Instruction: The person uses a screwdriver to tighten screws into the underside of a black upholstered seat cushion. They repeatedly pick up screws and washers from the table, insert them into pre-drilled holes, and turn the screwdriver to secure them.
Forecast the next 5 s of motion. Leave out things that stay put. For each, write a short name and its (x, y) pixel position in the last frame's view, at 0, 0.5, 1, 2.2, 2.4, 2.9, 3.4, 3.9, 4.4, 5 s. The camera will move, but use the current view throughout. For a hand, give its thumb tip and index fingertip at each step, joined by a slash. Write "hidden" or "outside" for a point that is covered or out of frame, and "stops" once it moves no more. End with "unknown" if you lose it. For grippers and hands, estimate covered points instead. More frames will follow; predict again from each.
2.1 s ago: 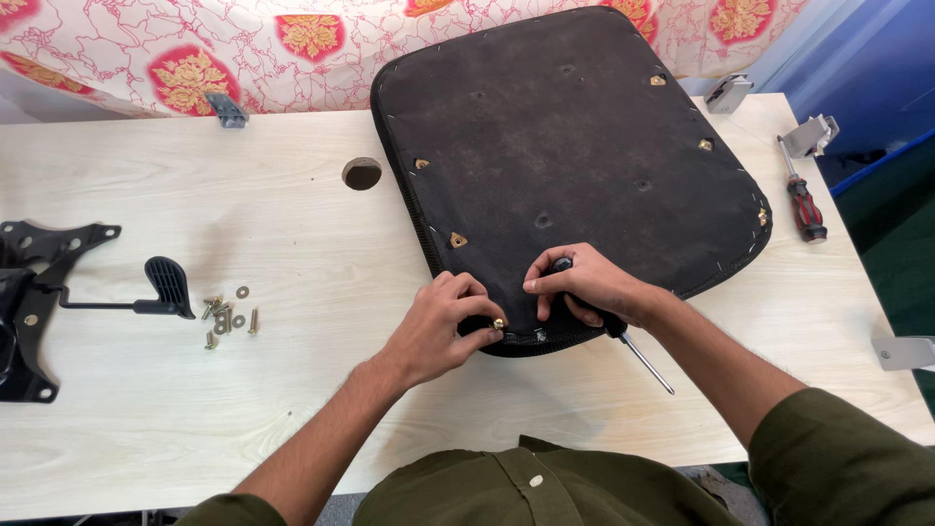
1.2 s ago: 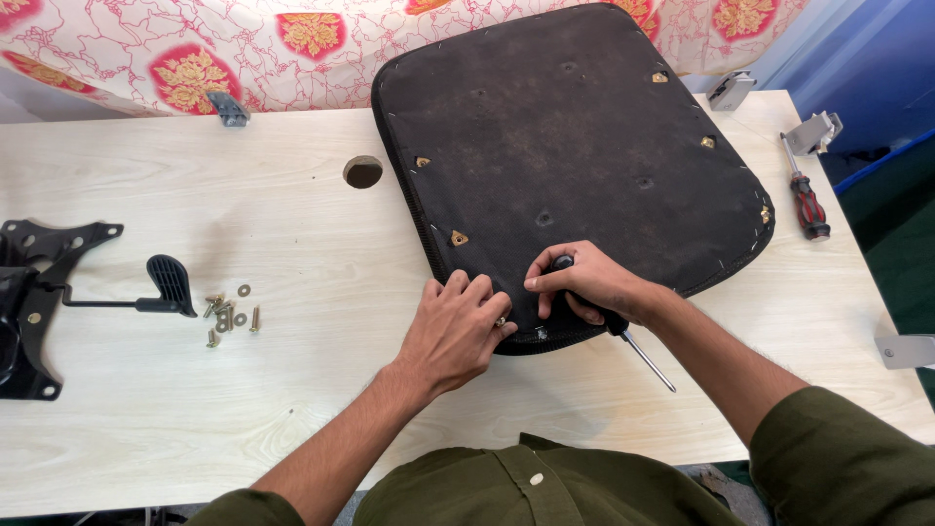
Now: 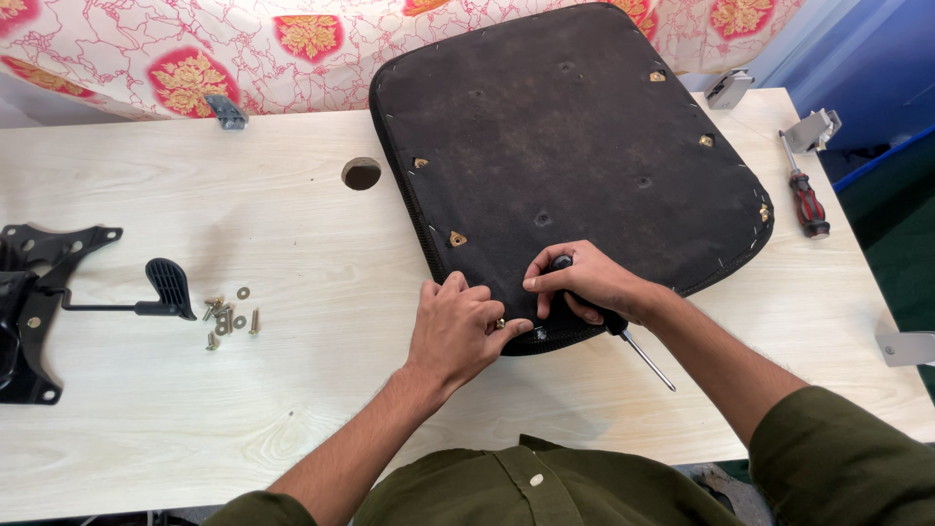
black upholstered seat cushion: (565, 171) (565, 171) (565, 171) (565, 171) (565, 171) (565, 171) (563, 174) (548, 174) stops
black-handled screwdriver: (615, 323) (615, 322) (615, 323) (615, 324) (614, 324) (609, 329) (598, 271) (633, 263) (618, 275) (614, 275)
brass-colored screw: (500, 323) (499, 323) (497, 303) (251, 310) (263, 305) (272, 323) (272, 323) (272, 323) (272, 323) (330, 337)
left hand: (531, 330)/(486, 339) (501, 344)/(500, 329) (519, 314)/(489, 319) (279, 308)/(263, 309) (280, 309)/(251, 305) (390, 255)/(372, 242) (548, 336)/(540, 274) (482, 321)/(479, 273) (310, 342)/(315, 316) (336, 345)/(330, 337)
right hand: (531, 285)/(534, 287) (531, 285)/(533, 287) (531, 285)/(535, 288) (531, 289)/(534, 289) (532, 289)/(534, 290) (532, 283)/(538, 284) (558, 288)/(572, 252) (598, 275)/(618, 223) (594, 277)/(609, 241) (590, 276)/(610, 242)

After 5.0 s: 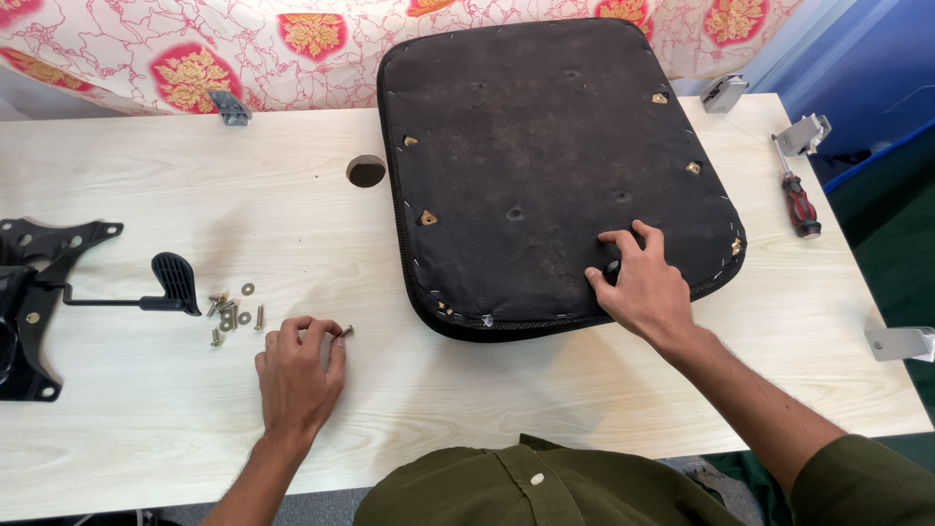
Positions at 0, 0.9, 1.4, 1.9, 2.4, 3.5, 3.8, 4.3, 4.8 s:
black upholstered seat cushion: (549, 174) (549, 174) (550, 173) (513, 177) (472, 186) (507, 191) (555, 200) (557, 178) (555, 177)
black-handled screwdriver: (615, 273) (613, 272) (664, 242) (691, 254) (614, 317) (717, 344) (720, 375) (616, 284) (565, 273)
brass-colored screw: (343, 333) (288, 326) (267, 323) stops
left hand: (339, 344)/(333, 336) (319, 292)/(305, 288) (460, 278)/(395, 256) (376, 267)/(321, 241) (516, 314)/(508, 276) (544, 386)/(526, 297) (501, 391)/(517, 305) (494, 364)/(495, 337) (494, 363)/(493, 343)
right hand: (591, 274)/(611, 241) (592, 275)/(611, 240) (622, 252)/(667, 214) (641, 268)/(682, 257) (568, 322)/(597, 322) (575, 323)/(596, 263) (563, 368)/(594, 296) (571, 282)/(583, 265) (561, 270)/(557, 185)

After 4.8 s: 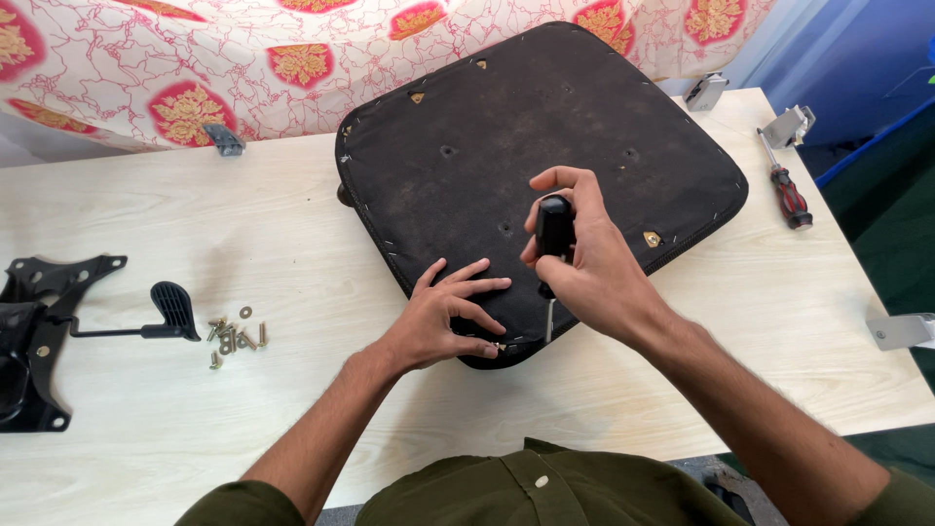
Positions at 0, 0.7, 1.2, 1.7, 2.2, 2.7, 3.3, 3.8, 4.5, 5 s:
black-handled screwdriver: (551, 266) (507, 278) stops
right hand: (546, 263)/(537, 183) (498, 276)/(513, 216) (488, 277)/(499, 214) (483, 284)/(496, 223) (495, 286)/(499, 226) (508, 284)/(499, 217) (494, 280)/(494, 230) (516, 270)/(500, 226) (507, 268)/(505, 224) (497, 282)/(497, 227)

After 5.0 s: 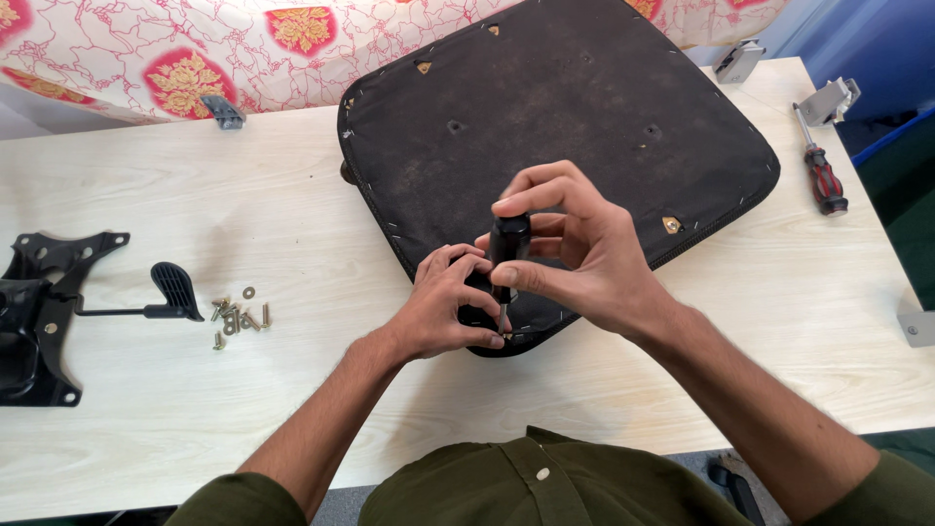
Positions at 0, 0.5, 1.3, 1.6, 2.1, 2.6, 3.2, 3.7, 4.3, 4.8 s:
right hand: (500, 276)/(501, 217) (514, 258)/(503, 213) (494, 277)/(479, 235) (515, 253)/(481, 220) (482, 274)/(476, 226) (505, 259)/(483, 217) (491, 258)/(477, 204) (493, 267)/(490, 215) (506, 240)/(483, 187) (506, 235)/(487, 186)

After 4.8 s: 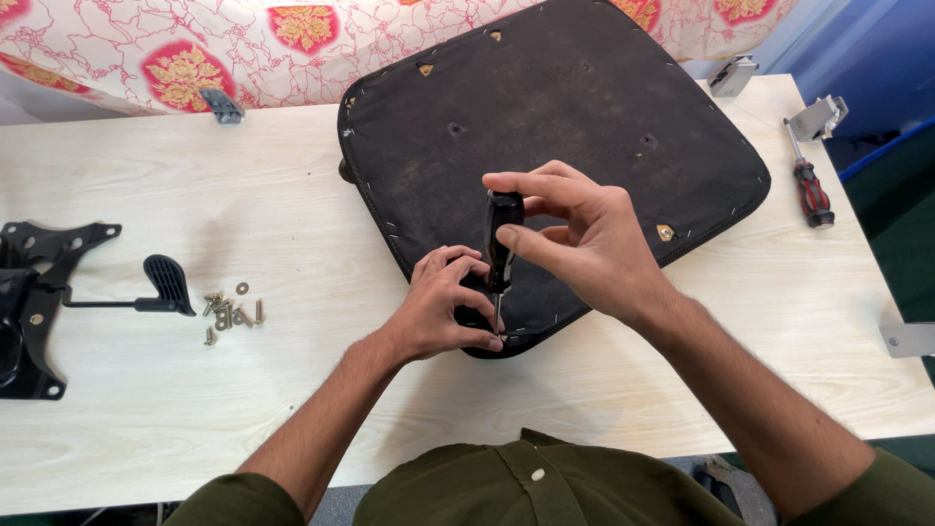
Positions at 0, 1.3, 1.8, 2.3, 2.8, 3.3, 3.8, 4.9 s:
black-handled screwdriver: (501, 260) (503, 262) (504, 257) (507, 254) (605, 297) stops
left hand: (498, 353)/(488, 335) (500, 353)/(487, 335) (499, 351)/(487, 334) (492, 356)/(491, 336) (496, 349)/(492, 335) (504, 346)/(489, 324) (512, 332)/(494, 313) (494, 352)/(498, 324)
right hand: (508, 236)/(491, 187) (498, 245)/(492, 197) (516, 224)/(496, 177) (522, 219)/(514, 159) (570, 226)/(550, 217) stops

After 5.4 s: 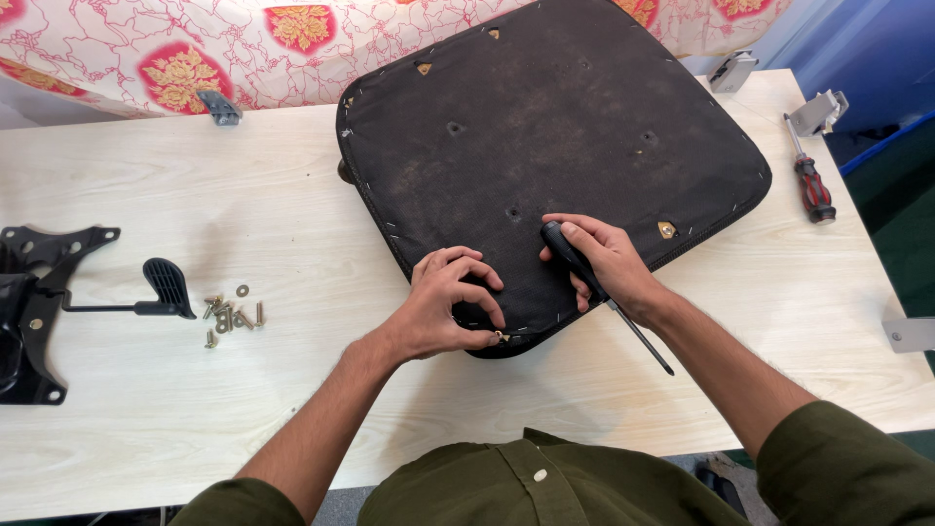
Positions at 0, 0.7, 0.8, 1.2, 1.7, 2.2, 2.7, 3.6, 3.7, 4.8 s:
left hand: (493, 346)/(491, 332) (505, 342)/(488, 333) (504, 338)/(488, 331) (502, 336)/(499, 319) (485, 337)/(500, 327) (495, 352)/(504, 333) (506, 351)/(498, 336) (506, 332)/(501, 318) (504, 330)/(502, 318) (517, 348)/(481, 336)

